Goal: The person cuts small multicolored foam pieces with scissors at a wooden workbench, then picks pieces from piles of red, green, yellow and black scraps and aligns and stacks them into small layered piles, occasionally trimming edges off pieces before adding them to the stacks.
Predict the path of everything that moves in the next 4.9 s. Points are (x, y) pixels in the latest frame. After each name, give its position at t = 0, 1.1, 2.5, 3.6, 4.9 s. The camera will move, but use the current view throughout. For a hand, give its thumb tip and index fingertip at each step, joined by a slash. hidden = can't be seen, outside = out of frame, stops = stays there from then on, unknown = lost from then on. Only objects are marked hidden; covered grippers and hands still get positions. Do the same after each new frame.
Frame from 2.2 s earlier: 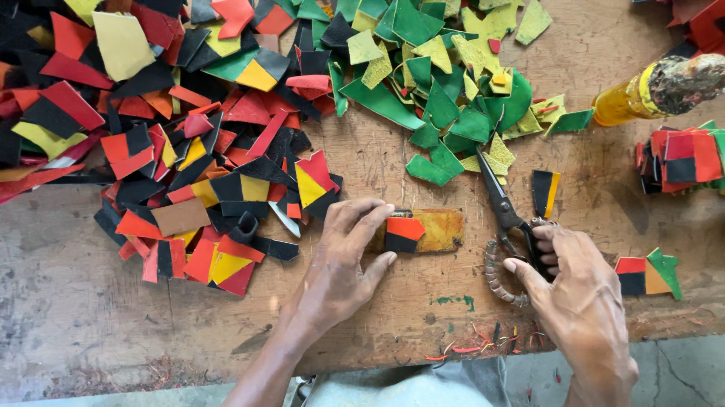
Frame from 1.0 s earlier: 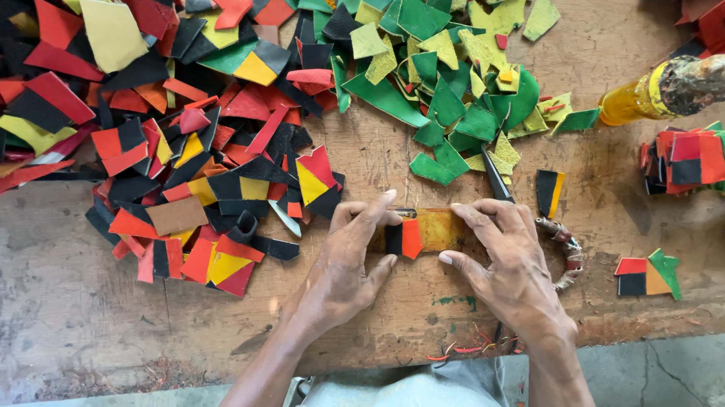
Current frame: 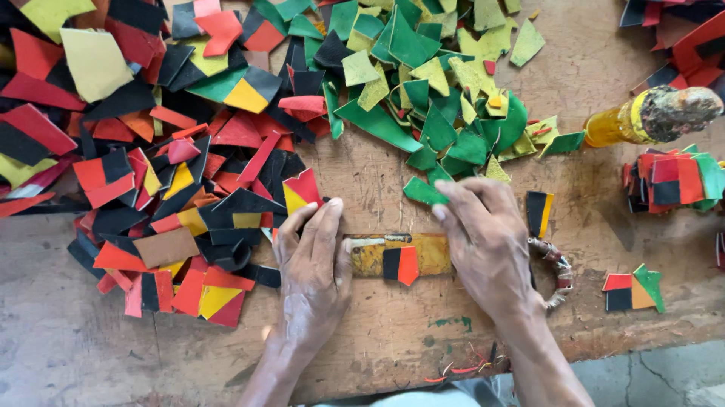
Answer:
orange-red and black foam piece: (401, 265) (404, 268) (399, 266) (395, 268) (654, 320)
small green foam piece: (425, 192) (401, 237) (399, 241) (398, 241) (721, 300)
left hand: (346, 245)/(334, 201) (396, 294)/(399, 261) (389, 289)/(391, 266) (324, 247)/(324, 232) (669, 319)/(690, 309)
right hand: (437, 211)/(441, 182) (418, 231)/(425, 226) (418, 236)/(423, 226) (445, 231)/(445, 216) outside

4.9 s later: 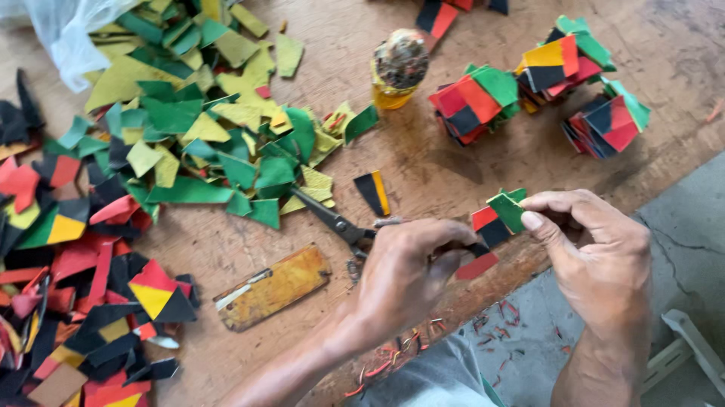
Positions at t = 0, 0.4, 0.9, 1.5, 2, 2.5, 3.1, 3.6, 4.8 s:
black scissors with wrapped handles: (349, 232) (349, 232) (349, 232) (329, 239) (285, 239) (263, 252) (309, 252) (211, 286) (211, 286)
orange-red and black foam piece: (480, 253) (503, 228) (513, 227) (489, 230) stops
small green foam piece: (507, 211) (527, 212) (518, 212) hidden hidden (484, 228) stops
red, yellow and black foam piece: (160, 295) (160, 295) (160, 295) (160, 295) (142, 305) (237, 303) (235, 309) (221, 320) (238, 302)
left hand: (459, 256)/(471, 239) (503, 216)/(509, 205) (501, 235)/(506, 204) (232, 321)/(222, 293) (73, 331)/(53, 329) (238, 353)/(175, 280) (245, 344)/(189, 276) (233, 350)/(176, 277) (266, 328)/(204, 294)
right hand: (527, 215)/(530, 200) (546, 213)/(545, 205) (528, 210)/(550, 198) (318, 271)/(315, 240) (285, 287)/(278, 246) (294, 299)/(287, 252) (365, 276)/(378, 237) (316, 293)/(311, 261) (283, 287)/(261, 261)

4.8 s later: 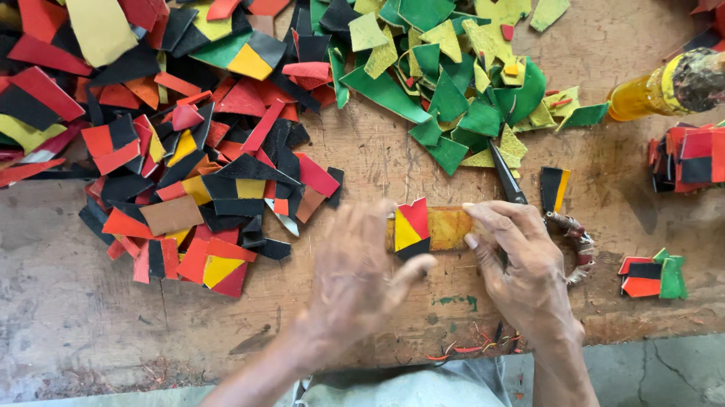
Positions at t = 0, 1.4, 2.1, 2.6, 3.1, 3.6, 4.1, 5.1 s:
left hand: (429, 266)/(388, 204) (384, 266)/(385, 182) (377, 246)/(375, 177) (376, 238)/(376, 189) (376, 236)/(378, 191) (376, 232)/(378, 186) (368, 221)/(371, 184) (346, 211)/(344, 175)
right hand: (469, 237)/(471, 203) (441, 258)/(445, 219) (445, 269)/(455, 208) (451, 265)/(455, 214) (446, 266)/(451, 217) (446, 264)/(457, 207) (458, 254)/(466, 215) (477, 173)/(476, 148)

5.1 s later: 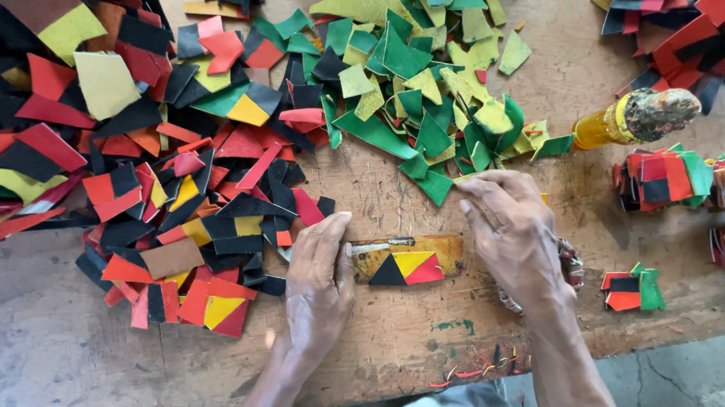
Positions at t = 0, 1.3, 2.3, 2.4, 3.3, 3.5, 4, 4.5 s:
narrow green foam strip: hidden hidden (426, 71) (423, 67) (429, 234) (424, 241) (420, 244) (417, 240)
left hand: (346, 246)/(343, 213) (346, 245)/(339, 216) (349, 245)/(344, 217) (349, 247)/(344, 219) (354, 272)/(366, 250) (428, 337)/(432, 287) (438, 332)/(419, 268) (442, 317)/(424, 259)
right hand: (465, 205)/(462, 182) (394, 69)/(406, 30) (428, 72)/(430, 66) (448, 65)/(448, 58) (435, 235)/(424, 224) (432, 240)/(423, 231) (429, 238)/(418, 231) (449, 248)/(433, 229)

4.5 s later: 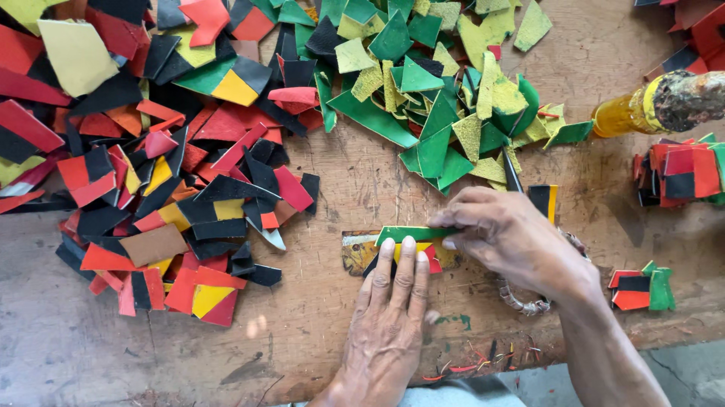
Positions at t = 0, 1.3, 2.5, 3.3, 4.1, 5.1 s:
narrow green foam strip: (413, 234) (412, 235) (396, 228) (392, 237) (396, 235) (424, 182)
right hand: (447, 244)/(431, 223) (450, 248)/(441, 225) (413, 210)/(396, 195) (430, 231)/(409, 225) (437, 232)/(414, 222) (456, 187)/(460, 171)

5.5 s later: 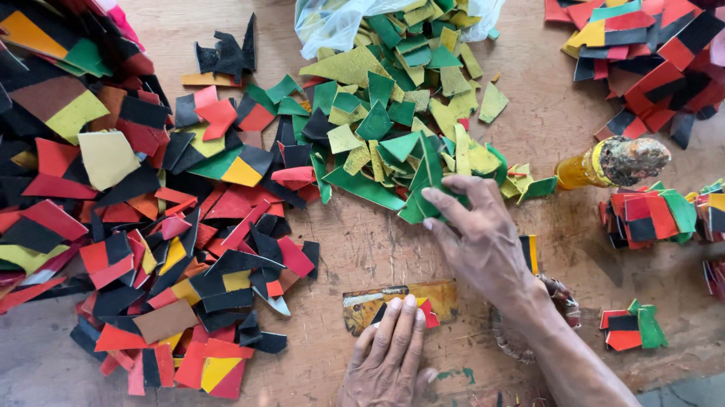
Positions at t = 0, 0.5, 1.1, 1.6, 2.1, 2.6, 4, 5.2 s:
long tapered green foam piece: (364, 188) (352, 164) (458, 97) hidden hidden hidden hidden hidden
black tapered foam strip: hidden hidden hidden hidden hidden hidden (381, 253) (405, 291)
left hand: (434, 372)/(416, 313) (379, 288)/(369, 242) (299, 229)/(256, 181) (297, 228)/(288, 184) (301, 226)/(283, 177) (278, 224)/(257, 174) (366, 259)/(363, 245) (439, 377)/(424, 315)
right hand: (424, 229)/(420, 193) (363, 183)/(359, 132) (451, 90)/(445, 75) (424, 138)/(421, 98) (425, 220)/(421, 187) (436, 221)/(437, 197) (411, 261)/(403, 240) (439, 296)/(422, 278)

